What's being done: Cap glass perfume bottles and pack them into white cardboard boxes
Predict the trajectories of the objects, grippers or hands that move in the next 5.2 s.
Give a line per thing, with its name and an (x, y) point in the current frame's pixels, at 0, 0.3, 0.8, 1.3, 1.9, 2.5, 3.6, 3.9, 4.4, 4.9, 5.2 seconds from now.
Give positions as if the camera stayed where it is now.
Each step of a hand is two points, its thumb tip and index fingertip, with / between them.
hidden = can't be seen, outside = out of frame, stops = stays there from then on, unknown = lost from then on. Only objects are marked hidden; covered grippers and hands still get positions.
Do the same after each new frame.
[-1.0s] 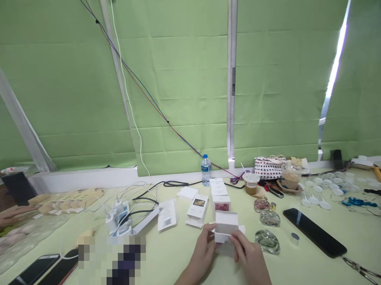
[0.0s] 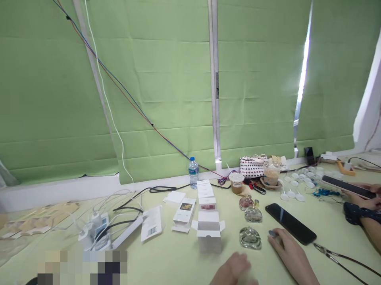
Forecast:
green glass perfume bottle: (250, 238) (250, 237) (249, 238) (248, 238) (250, 241) (256, 250) (262, 267) (262, 267) (261, 267) (260, 262) (260, 256)
silver perfume cap: (273, 235) (273, 245) (275, 239) (272, 243) (275, 246) hidden (283, 240) stops
right hand: (270, 236)/(272, 236) (271, 246)/(270, 244) (276, 242)/(270, 237) (272, 245)/(266, 243) (279, 244)/(274, 239) (268, 237)/(264, 234) (268, 241)/(265, 243) (267, 242)/(265, 243) (264, 243)/(263, 246) (263, 241)/(264, 240) (266, 246)/(266, 240)

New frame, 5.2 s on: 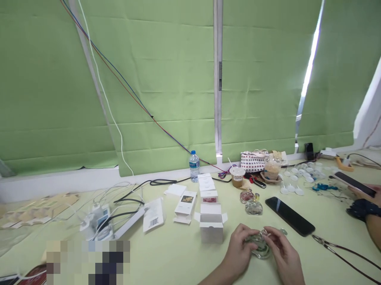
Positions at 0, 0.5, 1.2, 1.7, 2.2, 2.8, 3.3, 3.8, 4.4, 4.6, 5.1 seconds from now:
green glass perfume bottle: (260, 246) (252, 236) (250, 234) (249, 232) (249, 233) (248, 233) (247, 232) (255, 231) (251, 233) (251, 232) (252, 236)
silver perfume cap: (283, 232) (283, 234) (269, 230) (258, 214) (251, 223) (249, 223) (246, 221) (258, 215) (254, 217) stops
left hand: (255, 246)/(260, 232) (246, 244)/(251, 220) (244, 242)/(240, 219) (243, 242)/(244, 227) (243, 243)/(247, 231) (243, 241)/(247, 230) (240, 235)/(242, 226) (246, 233)/(249, 227) (250, 246)/(246, 223) (250, 245)/(246, 222) (252, 247)/(248, 225)
right hand: (266, 236)/(265, 230) (280, 229)/(287, 220) (271, 226)/(266, 216) (262, 213)/(258, 206) (253, 221)/(250, 216) (251, 223)/(248, 220) (248, 235)/(244, 213) (256, 222)/(258, 208) (257, 220)/(253, 210) (257, 220)/(253, 210) (256, 223)/(251, 210)

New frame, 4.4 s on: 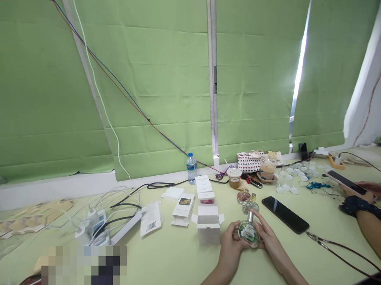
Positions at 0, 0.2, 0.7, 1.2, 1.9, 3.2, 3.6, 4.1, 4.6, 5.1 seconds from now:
green glass perfume bottle: (248, 233) (248, 232) (250, 236) (241, 217) (207, 227) (207, 222) (207, 222) (207, 222) hidden hidden
silver perfume cap: (251, 217) (250, 217) (249, 219) (253, 208) hidden hidden hidden hidden hidden hidden
left hand: (248, 246)/(244, 224) (248, 245)/(243, 223) (250, 247)/(245, 225) (202, 232)/(192, 214) (204, 235)/(204, 220) (205, 227)/(196, 221) (205, 227)/(197, 222) (203, 227)/(199, 218) (203, 230)/(192, 223) (203, 229)/(200, 226)
right hand: (254, 220)/(250, 210) (254, 220)/(250, 210) (253, 223)/(248, 210) (250, 213)/(252, 200) (217, 228)/(208, 218) (220, 215)/(215, 212) (215, 223)/(211, 216) (213, 225)/(210, 221) (216, 213)/(220, 215) (215, 215)/(215, 213)

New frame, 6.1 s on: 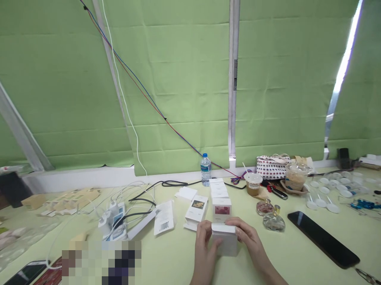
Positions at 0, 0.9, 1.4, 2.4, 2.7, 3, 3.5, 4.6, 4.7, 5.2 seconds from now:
white box with white flower picture: (224, 238) (223, 238) (222, 238) (223, 238) (223, 238) (224, 239) (233, 251) (223, 237) (224, 237) (220, 231)
left hand: (220, 235)/(218, 229) (222, 240)/(212, 229) (213, 230)/(213, 231) (213, 232)/(216, 237) (213, 233)/(216, 237) (214, 232)/(216, 238) (235, 267)/(234, 249) (218, 244)/(222, 223) (218, 245)/(222, 224) (212, 238)/(211, 216)
right hand: (235, 228)/(227, 227) (231, 227)/(225, 225) (231, 227)/(224, 225) (232, 227)/(225, 231) (233, 228)/(229, 233) (233, 226)/(231, 236) (237, 222)/(231, 232) (232, 234)/(224, 222) (232, 234)/(224, 224) (228, 236)/(226, 223)

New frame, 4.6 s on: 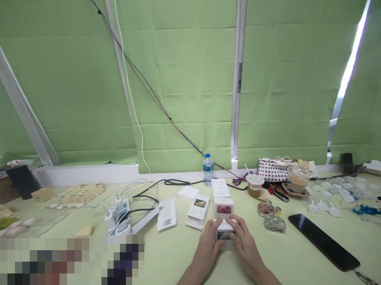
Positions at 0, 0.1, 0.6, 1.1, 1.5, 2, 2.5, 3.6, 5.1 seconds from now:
white box with white flower picture: (225, 234) (226, 234) (222, 228) (224, 220) (224, 216) stops
white box with yellow flower picture: (199, 207) (199, 207) (199, 207) (199, 207) (199, 207) (199, 207) (200, 208) (239, 249) (226, 237)
flat white cardboard insert: (145, 221) (145, 221) (145, 221) (142, 224) (141, 232) (174, 247) (178, 255) stops
left hand: (220, 241)/(224, 220) (220, 242)/(224, 221) (213, 235)/(214, 214) (172, 214)/(172, 203) (157, 213)/(159, 205) (188, 230)/(196, 218) (186, 220)/(191, 214) (226, 256)/(231, 239) (230, 259)/(233, 263)
right hand: (233, 232)/(226, 220) (234, 231)/(226, 222) (230, 234)/(227, 222) (234, 226)/(234, 217) (234, 236)/(229, 227) (228, 247)/(218, 244) (195, 231)/(192, 224) (259, 252)/(252, 248) (257, 248)/(252, 251)

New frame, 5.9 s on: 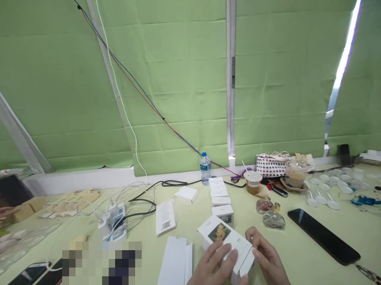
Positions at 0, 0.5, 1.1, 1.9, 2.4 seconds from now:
left hand: (239, 274)/(237, 255) (242, 274)/(241, 260) (242, 274)/(246, 274) (241, 269)/(243, 269) (245, 270)/(245, 268)
right hand: (255, 248)/(255, 257) (253, 247)/(248, 242) (249, 246)/(235, 234) (249, 247)/(236, 232) (250, 243)/(237, 236)

